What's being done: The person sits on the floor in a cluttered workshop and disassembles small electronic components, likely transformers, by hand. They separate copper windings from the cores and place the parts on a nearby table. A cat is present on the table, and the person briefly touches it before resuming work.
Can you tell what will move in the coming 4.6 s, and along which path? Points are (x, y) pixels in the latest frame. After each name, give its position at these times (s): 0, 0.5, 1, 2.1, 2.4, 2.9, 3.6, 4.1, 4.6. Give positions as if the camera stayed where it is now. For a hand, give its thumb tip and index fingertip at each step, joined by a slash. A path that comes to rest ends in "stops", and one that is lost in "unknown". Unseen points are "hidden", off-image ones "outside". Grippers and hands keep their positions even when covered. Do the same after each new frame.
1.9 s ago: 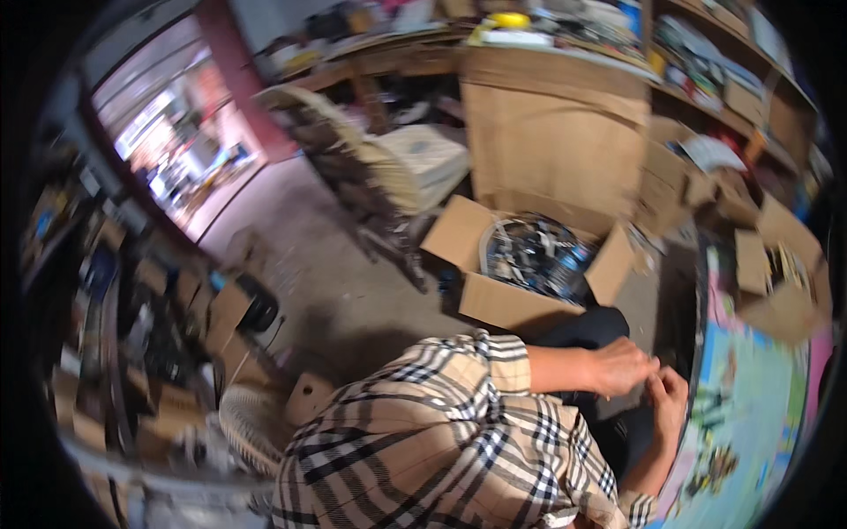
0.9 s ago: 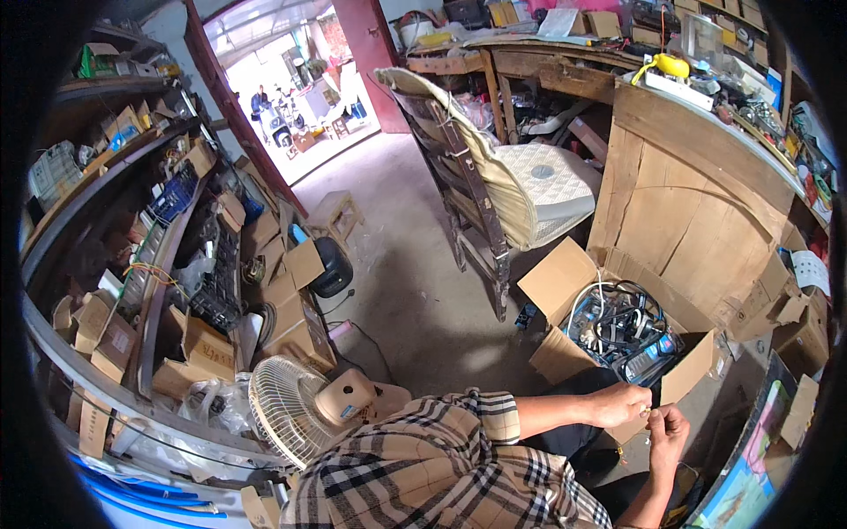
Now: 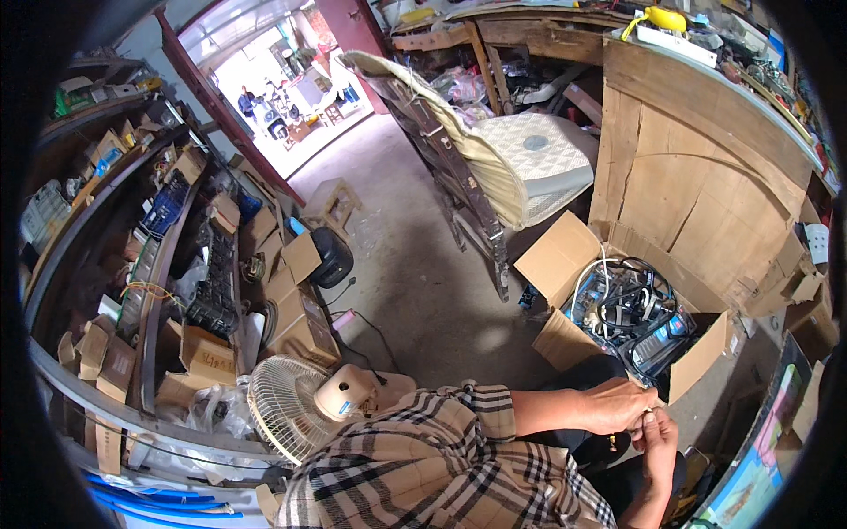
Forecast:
small yellow transformer coil: (648, 411) (638, 419) (634, 414) (664, 477) (675, 471) (680, 462) (678, 474) (708, 437) (696, 411)
thin copper wire strand: hidden hidden hidden (681, 478) (667, 492) (676, 466) (677, 484) (695, 460) (718, 431)
left hand: (642, 414)/(639, 407) (636, 417)/(633, 418) (629, 413)/(627, 412) (667, 472)/(663, 473) (678, 467)/(675, 467) (684, 459)/(683, 459) (678, 477)/(677, 476) (713, 434)/(702, 442) (702, 405)/(699, 416)
right hand: (649, 414)/(640, 427) (644, 422)/(638, 438) (638, 430)/(645, 430) (685, 485)/(685, 485) (657, 507)/(660, 510) (676, 469)/(671, 468) (679, 490)/(678, 488) (680, 485)/(672, 484) (718, 453)/(715, 448)

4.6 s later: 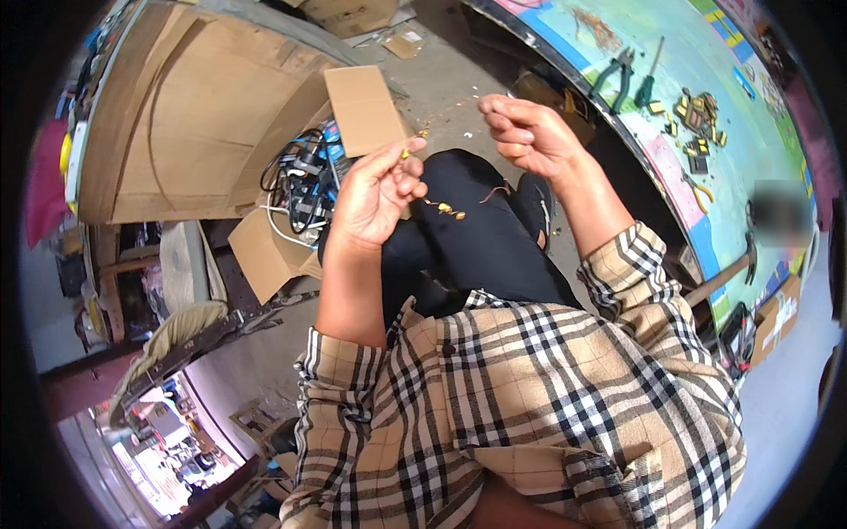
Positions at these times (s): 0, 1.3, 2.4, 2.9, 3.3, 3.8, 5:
small yellow transformer coil: (405, 153) (403, 152) hidden hidden hidden (464, 212) (475, 210)
thin copper wire strand: (459, 104) (419, 152) hidden hidden hidden hidden hidden
left hand: (396, 146)/(418, 144) (389, 150)/(404, 161) (427, 183)/(424, 200) (407, 162)/(406, 178) (448, 198)/(439, 209) (462, 215)/(451, 221) (483, 218)/(473, 229)
right hand: (497, 102)/(486, 108) (438, 155)/(441, 151) (438, 156)/(455, 160) (471, 181)/(492, 183) (454, 202)/(457, 208) (465, 205)/(486, 213) (488, 192)/(511, 199)

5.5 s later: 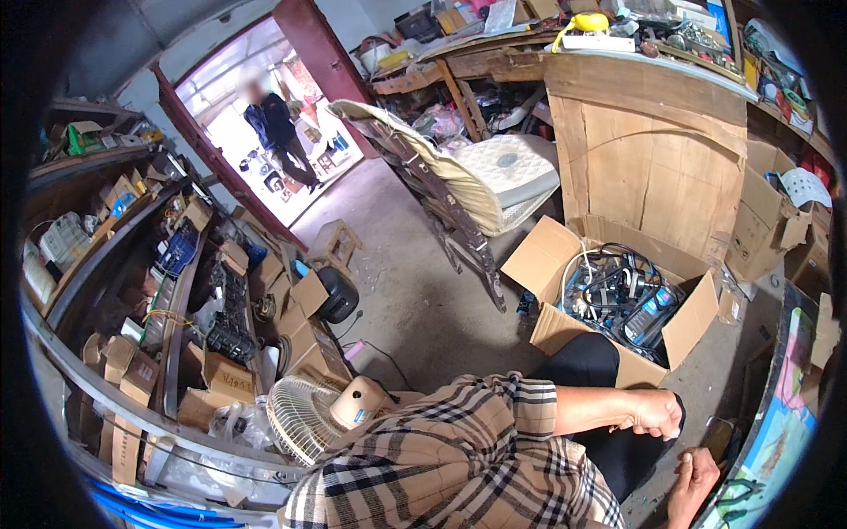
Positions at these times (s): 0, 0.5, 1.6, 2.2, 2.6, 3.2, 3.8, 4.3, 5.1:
left hand: (673, 438)/(664, 437) (674, 454)/(670, 450) (671, 454)/(662, 454) (673, 453)/(663, 450) (670, 441)/(662, 443) (682, 422)/(675, 424) stops
right hand: (689, 454)/(685, 459) (678, 461)/(668, 471) (677, 467)/(672, 465) (677, 465)/(673, 465) (694, 456)/(687, 470) (707, 466)/(704, 464) stops

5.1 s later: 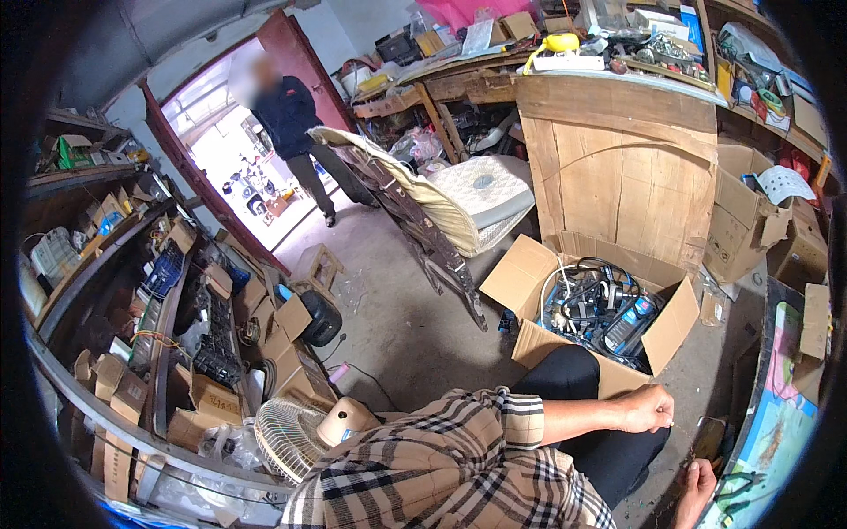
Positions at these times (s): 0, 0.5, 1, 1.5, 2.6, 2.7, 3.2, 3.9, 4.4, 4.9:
small yellow transformer coil: (668, 422) (668, 421) (669, 421) (673, 431) (700, 425) (697, 423) (686, 428) (693, 420) (679, 436) (679, 425)
thin copper wire strand: hidden hidden hidden hidden (701, 429) (700, 429) (692, 430) (682, 435) (692, 434) (683, 434)
left hand: (668, 421)/(662, 425) (667, 422)/(660, 425) (669, 421)/(661, 425) (672, 430)/(667, 430) (706, 420)/(695, 424) (701, 418)/(688, 424) (694, 422)/(677, 430) (702, 406)/(689, 421) (691, 428)/(672, 436) (690, 413)/(674, 425)
right hand: (694, 465)/(689, 465) (693, 465)/(687, 467) (694, 465)/(688, 466) (692, 461)/(702, 444) (705, 435)/(695, 441) (703, 433)/(693, 440) (698, 434)/(694, 441) (684, 444)/(685, 444) (697, 436)/(683, 443) (688, 442)/(682, 445)

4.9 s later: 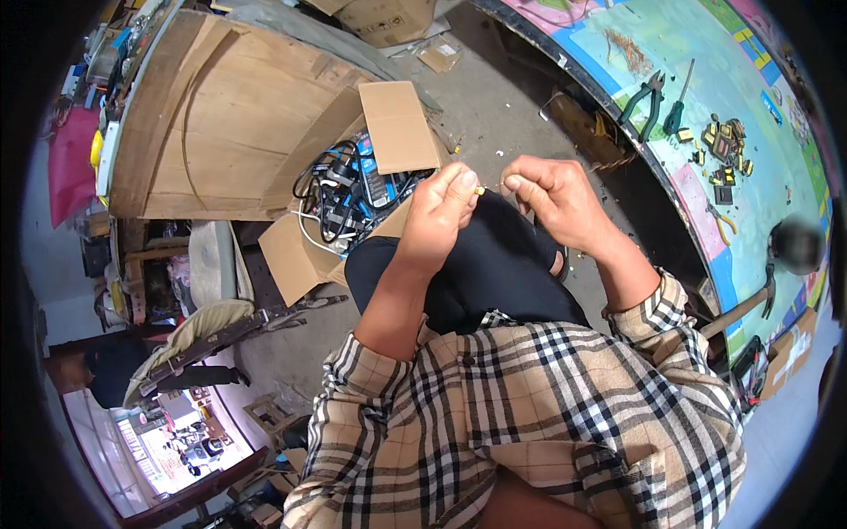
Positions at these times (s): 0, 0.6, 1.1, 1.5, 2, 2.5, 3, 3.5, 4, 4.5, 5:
small yellow transformer coil: (478, 190) (475, 185) (484, 179) (475, 176) (468, 177) (464, 179) (469, 184) (467, 183) (467, 185) (457, 183) (475, 177)
thin copper wire strand: (495, 186) (482, 183) (490, 179) (483, 179) (476, 182) (474, 182) (475, 184) (476, 187) (475, 189) (474, 190) hidden
left hand: (469, 170)/(475, 196) (463, 169)/(473, 198) (475, 176)/(484, 197) (464, 169)/(470, 190) (459, 168)/(469, 193) (450, 168)/(462, 190) (463, 177)/(461, 200) (455, 174)/(456, 197) (461, 177)/(458, 198) (456, 176)/(452, 192) (475, 174)/(479, 193)
right hand: (511, 185)/(512, 191) (486, 187)/(493, 178) (491, 168)/(495, 188) (488, 170)/(489, 189) (484, 177)/(479, 193) (484, 190)/(486, 176) (482, 192)/(486, 183) (481, 184)/(482, 189) (485, 195)/(483, 203) (498, 182)/(504, 170) (491, 183)/(498, 191)

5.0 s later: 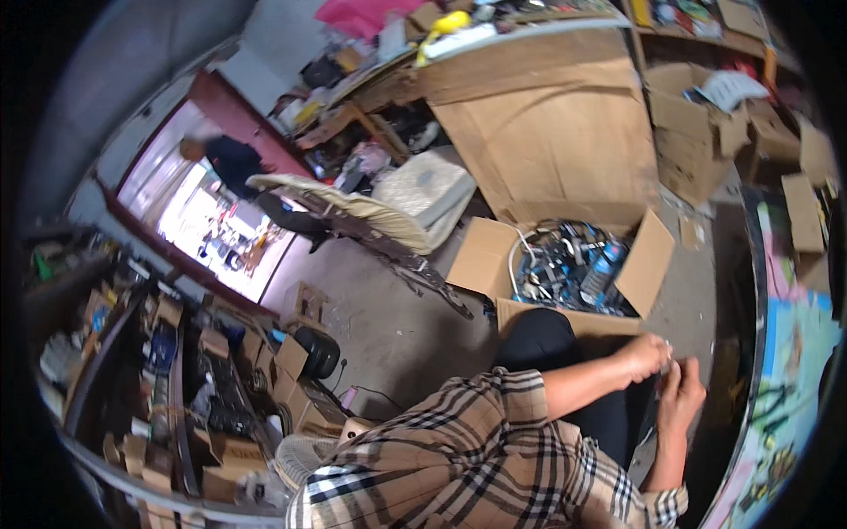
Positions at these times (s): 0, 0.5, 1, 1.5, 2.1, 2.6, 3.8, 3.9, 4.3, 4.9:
small yellow transformer coil: (667, 349) (668, 359) (669, 369) (669, 380) (678, 379) (676, 387) stops
thin copper wire strand: hidden hidden hidden (670, 394) (658, 396) hidden hidden hidden (696, 383) hidden
left hand: (669, 347)/(660, 361) (687, 363)/(676, 366) (669, 359)/(664, 367) (673, 373)/(659, 378) (684, 370)/(667, 377) (682, 378)/(666, 389) (682, 383)/(668, 388) (679, 381)/(666, 387) (676, 385)/(677, 390) (678, 389)/(670, 393)
right hand: (677, 363)/(675, 371) (676, 385)/(669, 388) (666, 387)/(678, 364) (686, 375)/(682, 377) (677, 395)/(669, 396) (679, 398)/(686, 394) (691, 397)/(689, 402) (692, 397)/(691, 402) (688, 399)/(678, 406) (682, 401)/(683, 405)

